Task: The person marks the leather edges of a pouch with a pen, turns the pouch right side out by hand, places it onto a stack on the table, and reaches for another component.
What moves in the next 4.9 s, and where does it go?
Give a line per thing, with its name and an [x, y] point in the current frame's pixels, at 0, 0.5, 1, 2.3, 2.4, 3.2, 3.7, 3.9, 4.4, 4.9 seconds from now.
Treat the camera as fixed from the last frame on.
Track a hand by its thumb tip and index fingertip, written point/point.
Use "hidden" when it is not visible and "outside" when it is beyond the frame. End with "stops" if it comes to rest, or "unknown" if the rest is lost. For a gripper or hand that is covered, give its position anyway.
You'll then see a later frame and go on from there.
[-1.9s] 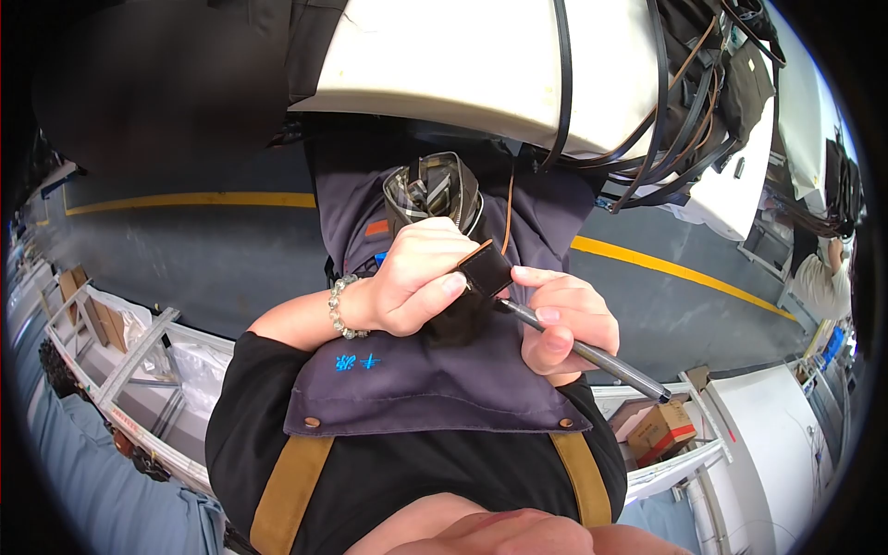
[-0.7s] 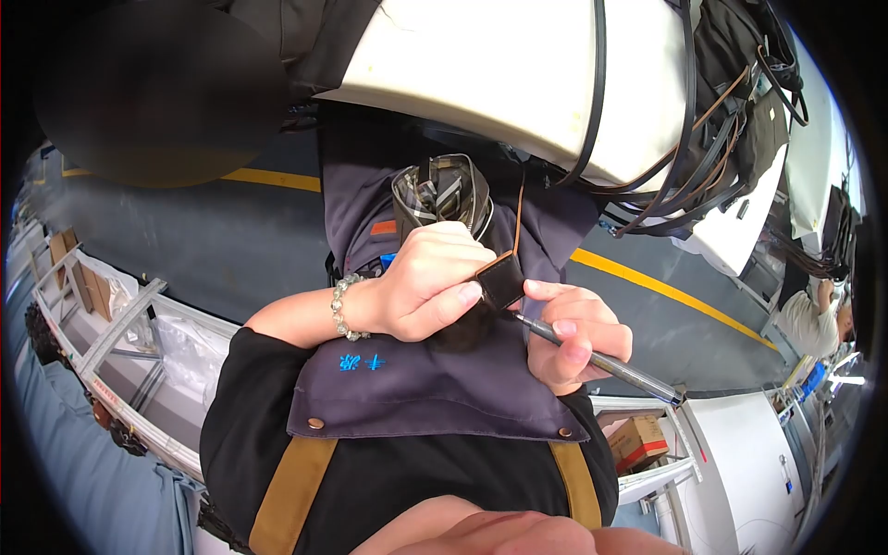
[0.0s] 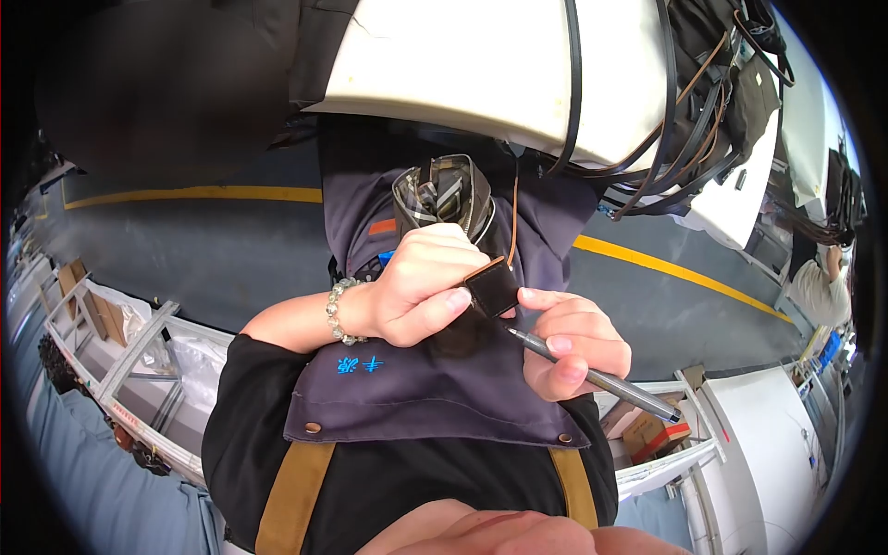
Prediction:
black marker pen: [594, 375] [593, 367] [591, 366] [583, 362] [584, 364] [582, 368] [581, 370] [579, 377] [605, 373] [630, 348]
dark fabric pouch with leather trim: [450, 212] [451, 210] [446, 217] [456, 217] [456, 217] [457, 220] [460, 225] [463, 228] [490, 228] [514, 213]
left hand: [468, 301]/[495, 304] [474, 293]/[500, 295] [463, 303]/[490, 296] [463, 294]/[489, 295] [463, 295]/[489, 296] [461, 297]/[488, 298] [464, 303]/[489, 301] [465, 307]/[490, 303] [490, 306]/[510, 305] [513, 285]/[528, 284]
right hand: [569, 367]/[564, 337] [577, 362]/[571, 330] [558, 362]/[562, 325] [528, 336]/[537, 321] [538, 346]/[542, 320] unknown

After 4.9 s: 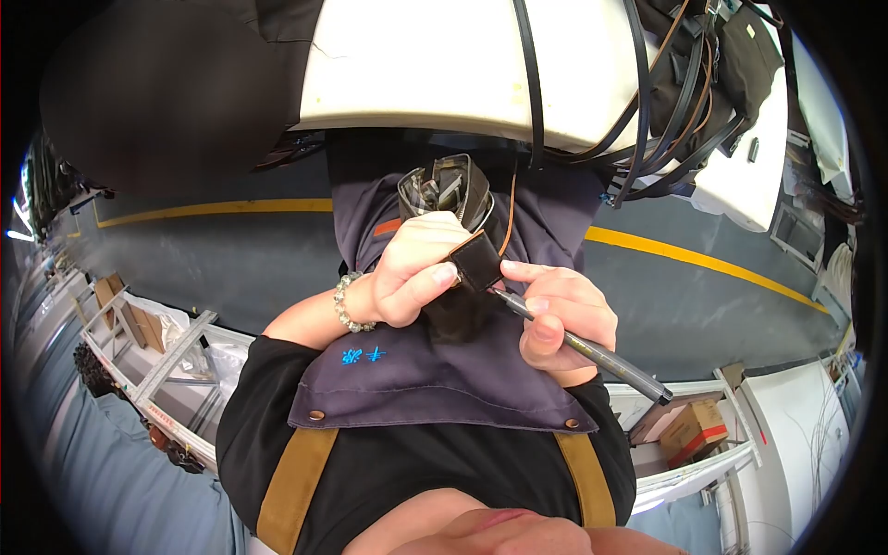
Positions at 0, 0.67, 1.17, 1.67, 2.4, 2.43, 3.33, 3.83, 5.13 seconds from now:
black marker pen: [581, 344] [559, 356] [542, 372] [427, 342] [376, 344] [377, 344] [389, 348] [399, 351] [405, 350]
dark fabric pouch with leather trim: [452, 204] [435, 214] [420, 220] [323, 230] [307, 236] [308, 236] [315, 233] stops
left hand: [451, 277]/[479, 276] [437, 289]/[469, 286] [419, 296]/[455, 295] [347, 290]/[382, 287] [317, 298]/[350, 296] [318, 298]/[351, 297] [326, 297]/[361, 296] [325, 299]/[361, 296] [333, 299]/[372, 295]
right hand: [533, 326]/[536, 298] [505, 328]/[512, 310] [494, 358]/[501, 320] [402, 341]/[420, 303] [340, 335]/[364, 304] [341, 334]/[364, 304] [352, 335]/[371, 306] [357, 328]/[375, 311] [370, 334]/[388, 307]

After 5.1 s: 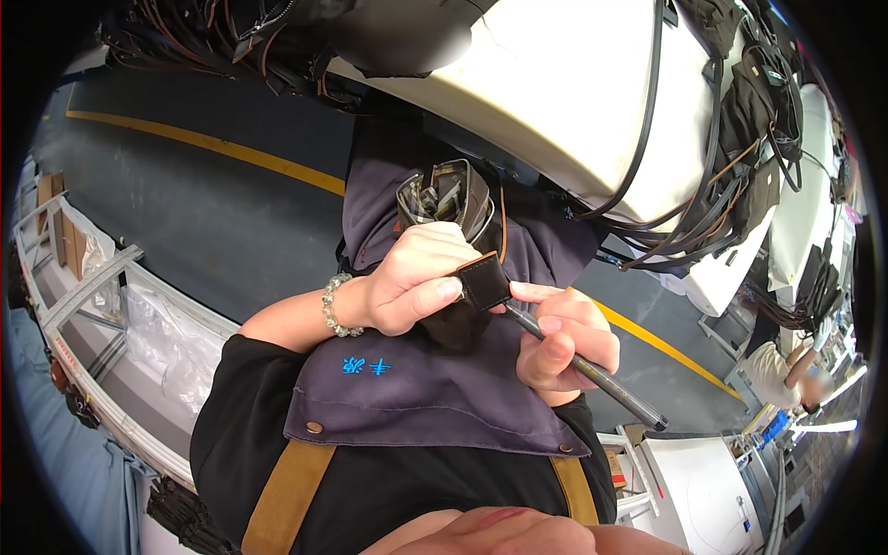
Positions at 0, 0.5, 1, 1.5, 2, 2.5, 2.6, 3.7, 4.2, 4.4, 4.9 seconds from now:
black marker pen: [584, 365] [585, 366] [588, 365] [587, 364] [588, 360] [605, 368] [609, 366] [654, 344] [643, 347] stops
dark fabric pouch with leather trim: [452, 212] [456, 214] [460, 215] [457, 215] [462, 215] [481, 216] [486, 214] [551, 209] [547, 211] stops
left hand: [456, 292]/[485, 299] [461, 291]/[485, 299] [465, 294]/[493, 301] [462, 292]/[491, 301] [466, 290]/[490, 299] [491, 297]/[513, 305] [496, 296]/[517, 303] [558, 268]/[556, 278] [552, 271]/[540, 286] stops
right hand: [547, 345]/[552, 320] [550, 346]/[554, 319] [555, 346]/[558, 320] [549, 345]/[554, 321] [552, 343]/[557, 317] [589, 353]/[585, 328] [597, 352]/[592, 327] [647, 338]/[639, 307] [629, 332]/[625, 305] [624, 330]/[621, 305] [622, 328]/[618, 302]

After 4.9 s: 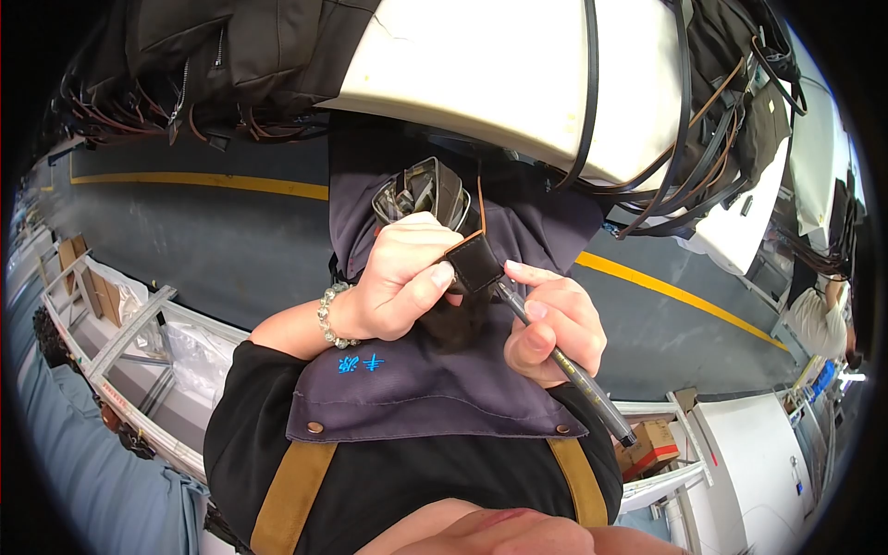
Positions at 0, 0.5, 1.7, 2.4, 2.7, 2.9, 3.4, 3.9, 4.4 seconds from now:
black marker pen: [565, 362] [571, 362] [578, 349] [591, 325] [603, 338] [622, 348] [598, 328] [598, 326] [589, 327]
left hand: [448, 275]/[453, 287] [453, 276]/[458, 288] [456, 275]/[460, 285] [458, 271]/[461, 282] [451, 269]/[466, 274] [441, 268]/[456, 277] stops
right hand: [533, 339]/[537, 303] [540, 337]/[545, 304] [548, 323]/[549, 294] [575, 323]/[561, 288] [603, 350]/[576, 309] [641, 371]/[606, 319] [589, 345]/[566, 292] [572, 323]/[556, 283] [555, 313]/[545, 279]

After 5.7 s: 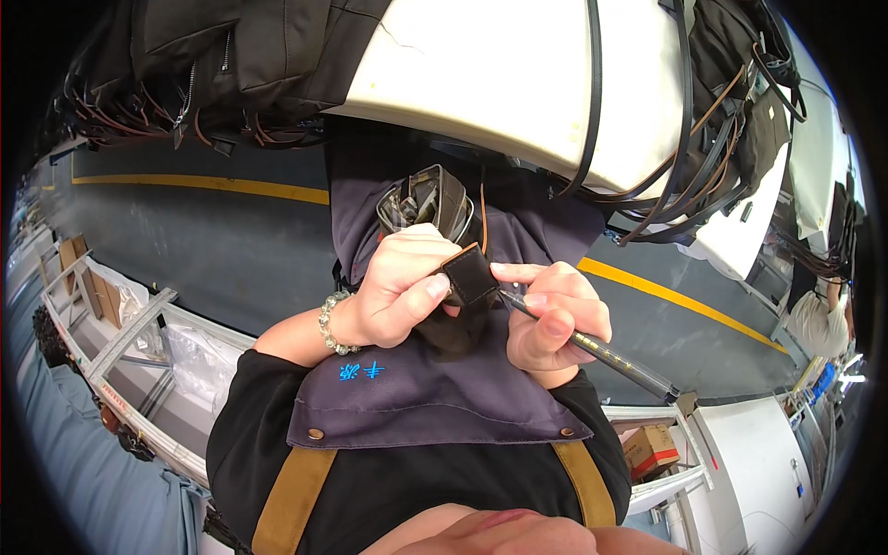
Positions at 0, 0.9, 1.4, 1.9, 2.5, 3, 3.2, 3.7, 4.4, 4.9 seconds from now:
black marker pen: [588, 344] [600, 319] [555, 334] [547, 331] [565, 322] [567, 320] [562, 319] [592, 285] [553, 224] [493, 270]
dark fabric pouch with leather trim: [440, 216] [449, 225] [442, 237] [457, 244] [466, 241] [459, 240] [449, 240] [452, 243] [439, 273] [405, 296]
left hand: [442, 288]/[449, 301] [439, 289]/[458, 294] [440, 301]/[455, 308] [452, 304]/[473, 297] [457, 307]/[474, 304] [451, 309]/[472, 310] [449, 309]/[465, 312] [441, 302]/[451, 316] [335, 358]/[384, 346] [293, 416]/[351, 389]
right hand: [552, 332]/[539, 297] [594, 327]/[603, 282] [502, 322]/[544, 298] [453, 319]/[529, 313] [461, 316]/[555, 303] [459, 320]/[559, 297] [456, 319]/[553, 297] [533, 251]/[591, 244] [491, 240]/[501, 197] [427, 282]/[434, 237]

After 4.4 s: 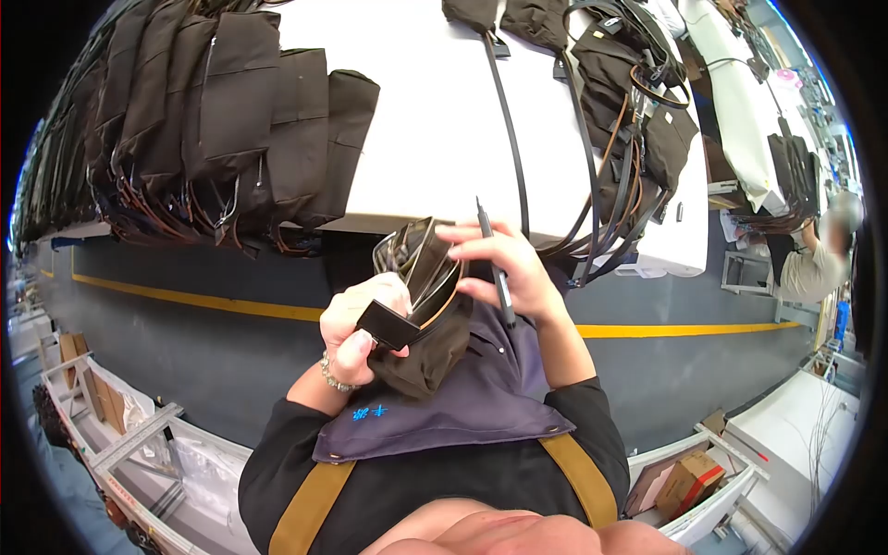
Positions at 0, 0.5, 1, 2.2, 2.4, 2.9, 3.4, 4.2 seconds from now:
black marker pen: [495, 261] [459, 286] [480, 262] [519, 292] [510, 302] [495, 262] [555, 222] [510, 225]
dark fabric pouch with leather trim: [427, 298] [408, 302] [414, 284] [423, 298] [415, 292] [404, 285] [450, 249] [424, 216]
left hand: [371, 338]/[399, 346] [345, 372]/[381, 370] [313, 398]/[397, 329] [438, 303]/[456, 248] [449, 311]/[468, 260] [437, 296]/[455, 253] [375, 337]/[414, 248] [416, 237]/[409, 211]
right hand: [460, 284]/[457, 251] [421, 304]/[420, 275] [457, 285]/[456, 263] [473, 371]/[490, 206] [457, 382]/[490, 226] [436, 319]/[451, 241] [526, 210]/[525, 193] [438, 264]/[489, 185]

